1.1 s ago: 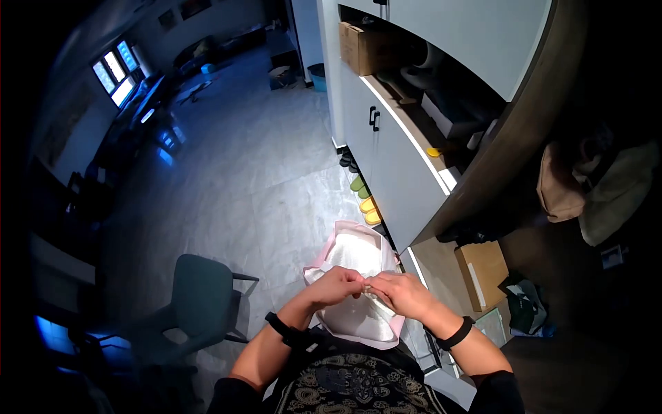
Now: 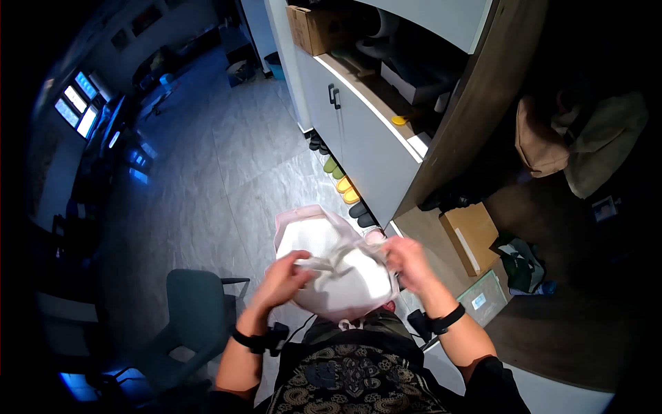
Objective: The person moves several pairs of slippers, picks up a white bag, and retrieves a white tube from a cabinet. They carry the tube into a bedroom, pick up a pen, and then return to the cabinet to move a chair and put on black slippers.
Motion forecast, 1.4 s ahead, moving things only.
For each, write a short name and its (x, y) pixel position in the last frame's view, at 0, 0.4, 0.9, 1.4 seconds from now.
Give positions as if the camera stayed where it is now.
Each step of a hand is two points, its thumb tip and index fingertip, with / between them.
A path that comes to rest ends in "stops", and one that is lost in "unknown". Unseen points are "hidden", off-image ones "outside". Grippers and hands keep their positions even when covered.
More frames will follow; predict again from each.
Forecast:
pink and white tote bag: (333, 264) (351, 260) (374, 267) (344, 266)
left hand: (310, 273)/(309, 262) (267, 291)/(266, 286) (322, 330)/(318, 319) (321, 275)/(303, 242)
right hand: (388, 245)/(383, 254) (455, 251)/(450, 259) (347, 289)/(343, 262) (336, 311)/(332, 302)

